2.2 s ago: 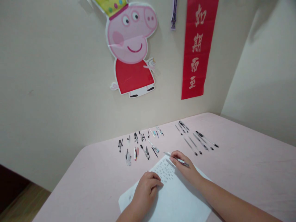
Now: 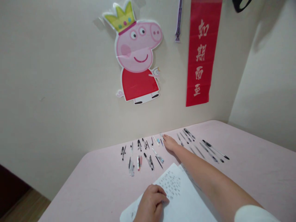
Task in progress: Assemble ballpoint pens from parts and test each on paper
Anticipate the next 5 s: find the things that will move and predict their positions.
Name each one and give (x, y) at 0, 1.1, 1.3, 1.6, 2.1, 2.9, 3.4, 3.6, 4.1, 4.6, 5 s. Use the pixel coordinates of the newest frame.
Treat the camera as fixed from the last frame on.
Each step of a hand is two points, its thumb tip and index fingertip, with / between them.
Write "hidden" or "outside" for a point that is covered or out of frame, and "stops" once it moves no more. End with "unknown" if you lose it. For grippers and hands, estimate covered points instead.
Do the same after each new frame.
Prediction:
white and pale blue pen barrel: (162, 136) (169, 147) (168, 146) (167, 148) (167, 149) (146, 182) (148, 182) (148, 183) (146, 180) (137, 176) (136, 176)
thin black ink refill: (161, 142) (161, 142) (161, 142) (161, 142) (161, 142) (161, 142) (161, 142) (161, 142) (175, 149) (167, 149) (160, 171)
left hand: (159, 204)/(171, 203) (158, 204)/(171, 203) (158, 205)/(170, 204) (158, 204)/(170, 204) (157, 204)/(169, 202) (156, 181)/(156, 177) (156, 181)/(156, 179) (156, 181)/(156, 179) (151, 178)/(152, 177) (140, 175)/(141, 171) (139, 175)/(140, 172)
right hand: (164, 140)/(163, 136) (172, 154)/(171, 154) (173, 153)/(171, 154) (173, 153)/(169, 147) (171, 151)/(167, 145) (155, 183)/(148, 168) (173, 152)/(171, 153) (179, 150)/(178, 151) (179, 153)/(179, 154) (175, 154)/(174, 156) (173, 171)/(173, 172)

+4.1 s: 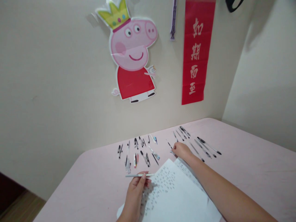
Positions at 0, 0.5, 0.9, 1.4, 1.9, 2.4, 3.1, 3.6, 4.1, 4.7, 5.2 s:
white and pale blue pen barrel: (139, 175) (131, 172) (131, 172) (132, 172) (135, 172) (139, 174) stops
thin black ink refill: (170, 146) (162, 147) (154, 167) (153, 168) (154, 168) hidden hidden hidden hidden hidden hidden
small silver pen tip: hidden hidden hidden hidden hidden (170, 152) (170, 153) (169, 154) (169, 154) (164, 157) (158, 160)
left hand: (146, 174)/(148, 173) (136, 171)/(137, 168) (135, 172)/(135, 169) (135, 172)/(136, 169) (140, 172)/(141, 170) (145, 174)/(146, 171) (144, 174)/(145, 171) stops
right hand: (174, 150)/(174, 151) (170, 151)/(169, 152) (168, 166)/(167, 168) (168, 167)/(168, 168) (166, 165)/(165, 167) (153, 172)/(156, 173) (174, 154)/(174, 152) (172, 155)/(171, 154) (175, 154)/(172, 153) (170, 154)/(168, 155) (161, 162)/(158, 162)

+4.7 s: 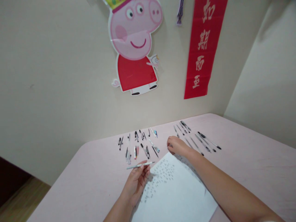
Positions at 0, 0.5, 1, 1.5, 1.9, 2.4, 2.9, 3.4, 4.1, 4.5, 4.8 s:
small silver pen tip: (164, 150) (159, 153) (155, 158) (152, 160) stops
right hand: (170, 147)/(168, 148) (161, 154)/(158, 154) (157, 160)/(155, 159) (154, 161)/(152, 161) (153, 162)/(151, 161) (152, 160)/(153, 163) (153, 161)/(153, 162) stops

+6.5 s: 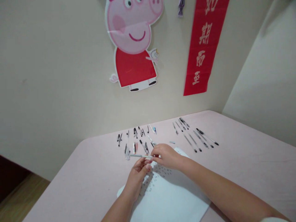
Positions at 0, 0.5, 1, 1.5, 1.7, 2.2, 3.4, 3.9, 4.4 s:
white and pale blue pen barrel: (144, 156) (168, 155) (170, 167) (170, 167) (170, 168) (169, 170) (169, 169) (169, 168) (171, 164)
left hand: (149, 164)/(148, 157) (151, 175)/(156, 174) (149, 179)/(157, 180) (150, 180)/(159, 183) stops
right hand: (152, 159)/(153, 160) (160, 166)/(160, 169) (163, 178)/(161, 178) (164, 178)/(163, 180) (164, 179)/(162, 181) (164, 179)/(162, 182) (165, 180)/(162, 182) (166, 180)/(163, 181) (163, 176)/(163, 176)

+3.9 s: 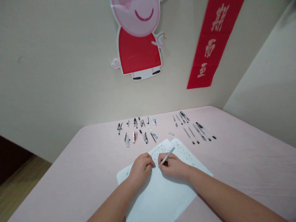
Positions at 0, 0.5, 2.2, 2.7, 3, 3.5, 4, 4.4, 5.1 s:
white and pale blue pen barrel: (167, 155) (170, 152) (180, 144) (173, 163) (169, 173) (169, 177) (179, 156) (176, 152) (173, 153)
translucent blue pen cap: (171, 134) (171, 134) hidden (156, 140) (155, 143) (152, 147) (150, 151) (153, 153) (156, 158)
left hand: (148, 166)/(156, 169) (148, 166)/(156, 168) (148, 166)/(156, 167) (150, 158)/(153, 150) (150, 158)/(150, 147) (149, 157)/(151, 155) (149, 152)/(150, 156) (151, 153)/(152, 158) (154, 157)/(155, 164)
right hand: (163, 166)/(161, 167) (161, 162)/(161, 162) (174, 136)/(170, 131) (163, 153)/(156, 143) (158, 164)/(150, 149) (156, 170)/(147, 154) (168, 147)/(156, 146) (170, 144)/(156, 147) (166, 145)/(152, 150)

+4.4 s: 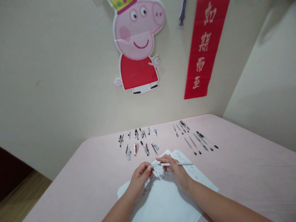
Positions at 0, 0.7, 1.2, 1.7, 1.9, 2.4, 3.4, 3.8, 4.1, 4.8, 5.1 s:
white and pale blue pen barrel: (176, 164) (173, 165) (172, 164) (160, 159) (160, 162) (166, 154) (184, 141) (184, 143) (184, 143) (185, 145) (185, 146)
translucent blue pen cap: (154, 166) (157, 171) (157, 170) (149, 163) (148, 163) (159, 147) (179, 137) stops
left hand: (152, 166)/(153, 171) (155, 170)/(156, 178) (155, 170)/(155, 179) (147, 162)/(147, 169) (145, 161)/(146, 167) (148, 162)/(148, 169) (152, 165)/(152, 172) (152, 165)/(151, 172) (152, 165)/(152, 173) (155, 167)/(153, 174) (156, 169)/(154, 175)
right hand: (169, 156)/(157, 160) (166, 158)/(153, 163) (164, 158)/(154, 162) (168, 152)/(167, 147) (163, 161)/(161, 160) (169, 156)/(168, 157) (186, 145)/(187, 148) (187, 146)/(188, 147) (187, 147)/(188, 148) (176, 148)/(175, 148) (164, 148)/(161, 146)

